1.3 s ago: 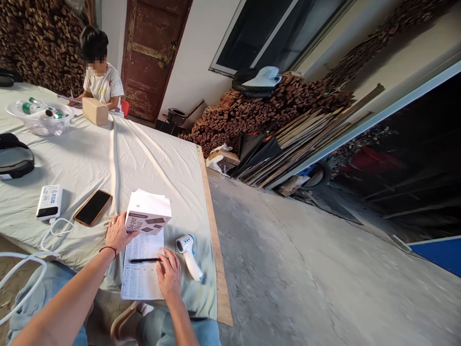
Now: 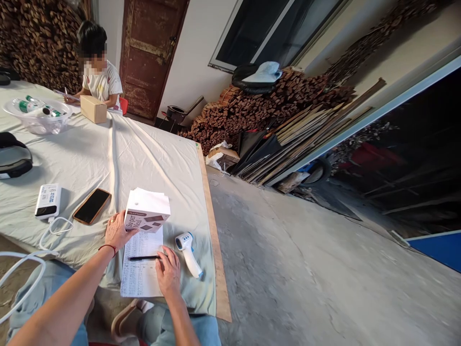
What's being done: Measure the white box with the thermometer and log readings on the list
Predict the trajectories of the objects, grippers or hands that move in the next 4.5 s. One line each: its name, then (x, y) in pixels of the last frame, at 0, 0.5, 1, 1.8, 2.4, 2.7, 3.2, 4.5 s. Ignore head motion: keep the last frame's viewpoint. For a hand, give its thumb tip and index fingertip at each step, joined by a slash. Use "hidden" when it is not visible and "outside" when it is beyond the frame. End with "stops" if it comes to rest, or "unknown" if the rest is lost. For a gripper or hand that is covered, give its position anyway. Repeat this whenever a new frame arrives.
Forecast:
black pen: (144, 258) (144, 258) (144, 258) (179, 249) (165, 253) stops
right hand: (159, 260)/(156, 254) (159, 260)/(156, 255) (159, 260)/(156, 254) (170, 258)/(168, 257) (153, 247)/(152, 246) stops

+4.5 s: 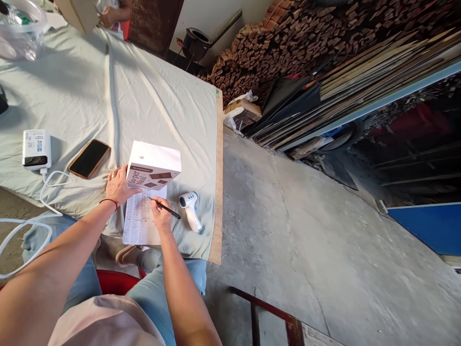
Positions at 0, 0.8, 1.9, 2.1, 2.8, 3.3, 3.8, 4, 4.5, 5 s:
black pen: (165, 208) (164, 208) (165, 208) (166, 208) (166, 209) (167, 208) (171, 212) (167, 218) (150, 212) (150, 212)
white infrared thermometer: (191, 209) (191, 209) (191, 209) (191, 209) (191, 209) (191, 209) (191, 209) (191, 209) (189, 205) (159, 195)
left hand: (140, 189)/(129, 167) (140, 189)/(129, 166) (140, 189)/(129, 167) (139, 189)/(129, 168) (140, 189)/(129, 166) (140, 189)/(129, 167) (137, 187)/(130, 166) (134, 185)/(129, 165) (129, 175)/(128, 168) (129, 175)/(127, 167)
right hand: (154, 201)/(152, 201) (153, 201)/(152, 201) (155, 202)/(153, 202) (156, 201)/(154, 201) (155, 202)/(154, 201) (157, 201)/(155, 201) (161, 201)/(159, 199) (166, 204)/(165, 196) (182, 208)/(192, 203) (159, 198)/(154, 202)

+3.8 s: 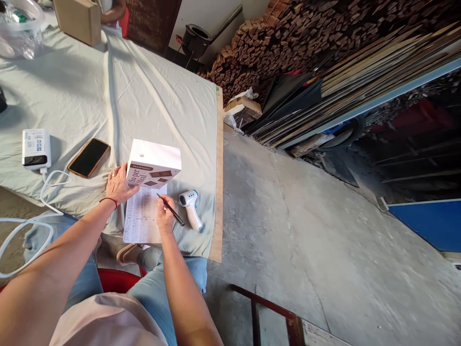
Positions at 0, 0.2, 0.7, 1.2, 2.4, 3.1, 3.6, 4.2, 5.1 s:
black pen: (171, 210) (166, 215) (150, 209) (150, 209) (150, 209) (150, 212) (174, 208) (165, 207) (166, 207)
white infrared thermometer: (191, 208) (191, 208) (189, 203) (158, 193) (181, 195) (187, 202) stops
left hand: (137, 186)/(129, 164) (133, 183)/(128, 163) (128, 174)/(127, 166) (129, 173)/(127, 165) (133, 175)/(127, 164) (137, 181)/(129, 164) (144, 192)/(131, 163) (144, 192)/(131, 162) unknown
right hand: (161, 199)/(159, 197) (166, 202)/(165, 194) (182, 206)/(192, 201) (158, 196)/(154, 200) (175, 198)/(173, 200) (166, 208)/(160, 205) (158, 201)/(157, 201) (151, 201)/(152, 202) (153, 201)/(152, 202)

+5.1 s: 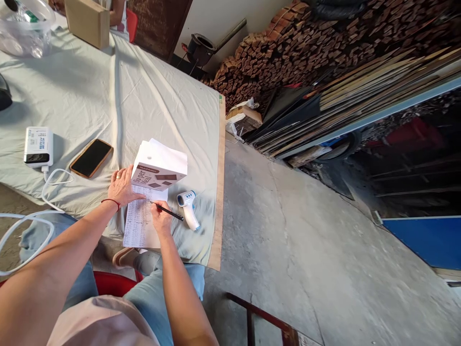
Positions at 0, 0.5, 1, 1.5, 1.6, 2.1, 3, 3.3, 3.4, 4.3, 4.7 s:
black pen: (167, 211) (168, 211) (167, 210) (169, 212) (169, 211) (157, 211) (150, 206) stops
white infrared thermometer: (188, 208) (188, 208) (188, 208) (188, 208) (188, 208) (188, 208) (170, 170) (165, 167) (166, 166) (178, 196) (188, 209)
right hand: (154, 205)/(152, 206) (154, 205)/(153, 206) (155, 204)/(154, 206) (156, 205)/(155, 206) (155, 204)/(155, 206) (168, 211)/(167, 200) (173, 171)/(164, 178) (164, 167)/(160, 175) (164, 167)/(159, 173) (172, 203)/(175, 200) (178, 212)/(182, 206)

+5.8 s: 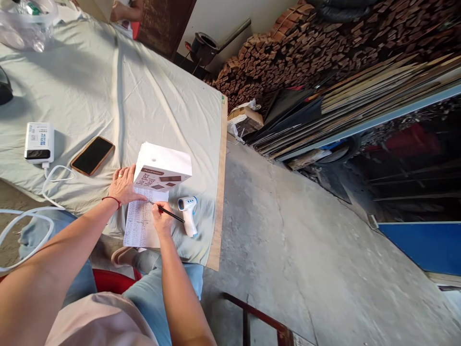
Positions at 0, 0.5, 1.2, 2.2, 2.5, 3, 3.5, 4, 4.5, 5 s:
white Super Meal box: (162, 168) (162, 168) (161, 168) (161, 168) (161, 168) (161, 168) (162, 168) (157, 161) (153, 162) (145, 157)
black pen: (168, 212) (167, 212) (167, 213) (167, 213) (168, 213) (170, 214) (170, 214) (156, 215) (161, 226) (126, 220)
left hand: (146, 196)/(135, 164) (145, 196)/(135, 164) (146, 196)/(136, 164) (146, 196)/(135, 164) (147, 195)/(135, 164) (144, 194)/(135, 165) (140, 186)/(133, 165) (136, 176)/(132, 165) (139, 179)/(132, 164) (127, 173)/(118, 157)
right hand: (155, 205)/(154, 207) (155, 205)/(153, 207) (155, 205)/(153, 207) (157, 205)/(156, 207) (157, 205)/(156, 207) (159, 206)/(158, 207) (160, 206)/(158, 207) (167, 211)/(165, 200) (159, 215)/(154, 207) (136, 211)/(129, 207)

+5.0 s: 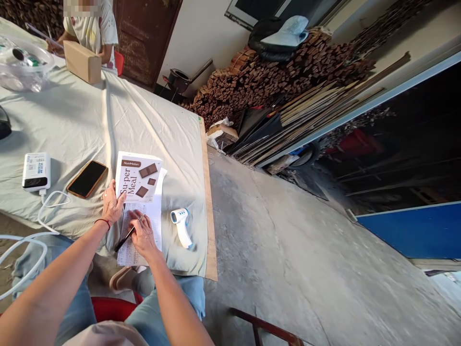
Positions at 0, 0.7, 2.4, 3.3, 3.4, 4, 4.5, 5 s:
white Super Meal box: (139, 177) (144, 182) (148, 180) (151, 184) (151, 185) stops
black pen: (125, 238) (147, 232) (142, 228) (142, 228) (145, 228) (161, 225) stops
white infrared thermometer: (181, 225) (181, 225) (151, 210) (177, 218) (179, 225) stops
left hand: (123, 193)/(114, 179) (130, 196)/(124, 182) (133, 196)/(127, 185) (140, 207)/(128, 185) (140, 206)/(128, 185) (142, 212)/(129, 184) stops
right hand: (134, 229)/(127, 226) (155, 228)/(153, 222) (143, 210)/(143, 211) (167, 228)/(167, 221) (160, 231)/(157, 226) (151, 218)/(151, 220) stops

